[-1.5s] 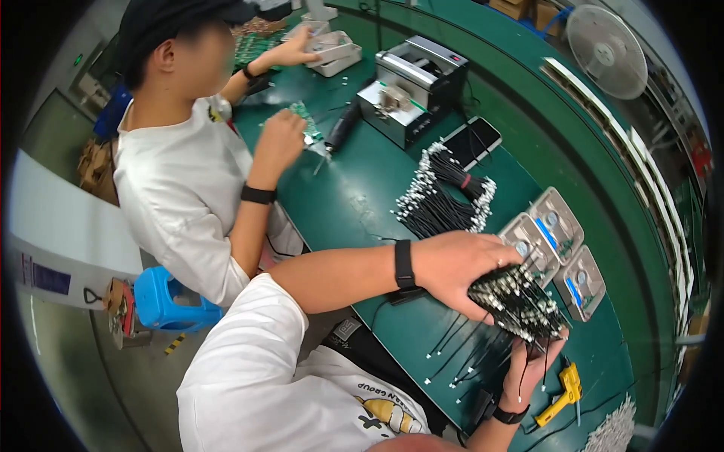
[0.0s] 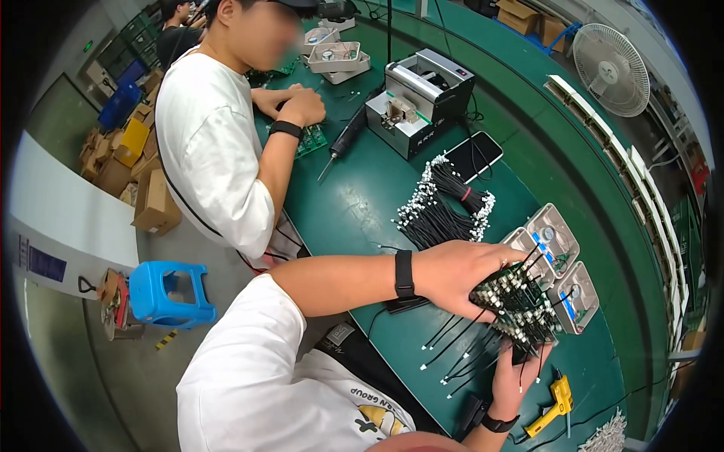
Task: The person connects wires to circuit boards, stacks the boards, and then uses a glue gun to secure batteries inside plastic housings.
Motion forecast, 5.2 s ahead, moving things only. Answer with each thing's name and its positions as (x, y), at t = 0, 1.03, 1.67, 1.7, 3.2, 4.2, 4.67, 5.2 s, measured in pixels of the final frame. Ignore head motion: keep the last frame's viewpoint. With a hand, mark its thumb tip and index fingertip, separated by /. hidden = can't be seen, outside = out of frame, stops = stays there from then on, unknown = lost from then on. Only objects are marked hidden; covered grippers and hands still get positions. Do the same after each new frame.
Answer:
stack of green circuit boards with wires: (517, 307) (518, 307) (505, 300) (508, 300) (503, 303) (537, 306) (516, 305) (503, 302)
left hand: (487, 317)/(525, 253) (487, 320)/(520, 262) (461, 323)/(521, 249) (459, 318)/(520, 246) (452, 302)/(519, 244) (493, 326)/(537, 267) (489, 296)/(526, 261) (469, 246)/(507, 214)
right hand: (507, 343)/(540, 322) (511, 345)/(544, 325) (499, 342)/(524, 327) (499, 340)/(526, 323) (494, 336)/(528, 314) (521, 338)/(545, 324) (504, 334)/(537, 316) (501, 335)/(531, 316)

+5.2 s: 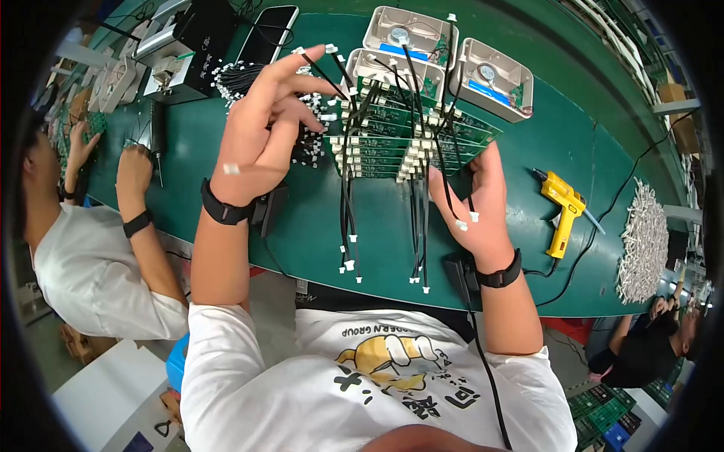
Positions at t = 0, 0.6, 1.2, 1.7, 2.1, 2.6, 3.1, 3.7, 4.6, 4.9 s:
stack of green circuit boards with wires: (409, 138) (406, 141) (412, 141) (432, 140) (442, 140) (450, 152) (190, 149) (192, 159) stops
beige plastic housing with speaker: (394, 75) (394, 75) (394, 75) (394, 75) (394, 75) (394, 75) (394, 75) (394, 75) (391, 89) (399, 111)
blue cylindrical battery: (342, 110) (342, 110) (342, 110) (342, 110) (342, 110) (342, 110) (342, 110) (342, 110) (359, 107) (365, 107)
left hand: (296, 117)/(310, 53) (344, 183)/(361, 75) (350, 170)/(352, 69) (366, 181)/(373, 77) (378, 176)/(382, 104) (391, 189)/(389, 127) (169, 189)/(170, 174) (192, 233)/(175, 225) (433, 142)/(412, 139) (403, 167)/(390, 143)
right hand: (432, 174)/(450, 131) (428, 183)/(452, 125) (425, 181)/(453, 129) (445, 184)/(477, 139) (456, 171)/(491, 118) (456, 166)/(483, 124) (452, 175)/(469, 125) (436, 171)/(447, 134) (443, 174)/(471, 200) (449, 165)/(478, 195)

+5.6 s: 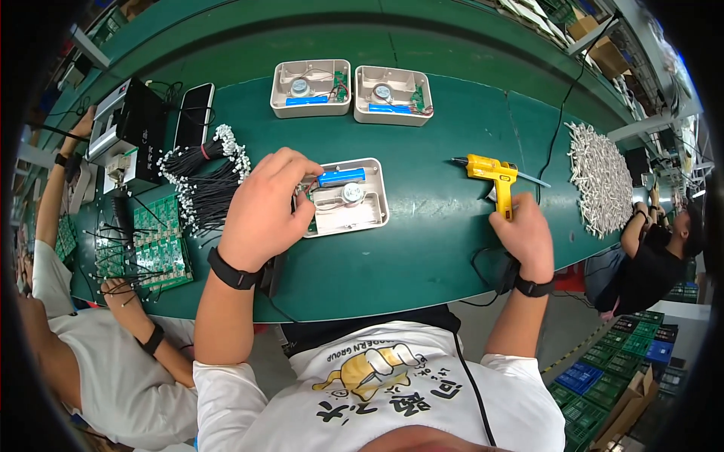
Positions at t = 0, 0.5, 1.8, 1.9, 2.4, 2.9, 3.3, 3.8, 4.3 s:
beige plastic housing with speaker: (343, 198) (366, 203) (346, 199) stops
blue cylindrical battery: (342, 176) (373, 174) (347, 150) (345, 152) (345, 156) (346, 160) (347, 162) (353, 174) (358, 180)
yellow hot glue gun: (494, 174) (559, 161) (447, 196) (426, 193) (389, 183) (415, 182) (438, 184) (438, 188) (446, 188)
left hand: (305, 192)/(314, 176) (349, 184)/(333, 182) (323, 157)/(322, 150) (323, 157)/(323, 147) (318, 162)/(322, 146) (321, 164)/(324, 149) (326, 170)/(329, 154) (328, 173)/(331, 161) (336, 178)/(341, 171)
right hand: (505, 202)/(518, 201) (530, 188)/(531, 176) (434, 215)/(428, 196) (413, 216)/(410, 197) (374, 206)/(377, 192) (401, 206)/(402, 196) (420, 203)/(426, 190) (424, 206)/(426, 195) (434, 205)/(431, 199)

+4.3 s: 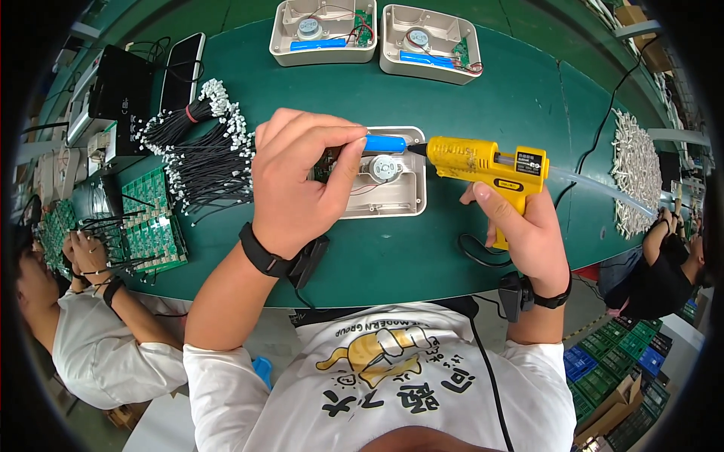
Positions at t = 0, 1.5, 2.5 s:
yellow hot glue gun: (490, 166) (465, 166) (484, 153)
left hand: (354, 142)/(361, 134) (339, 152)/(364, 129) (342, 147)/(365, 128)
right hand: (475, 187)/(469, 174) (452, 191)/(451, 169) (467, 178)/(454, 165)

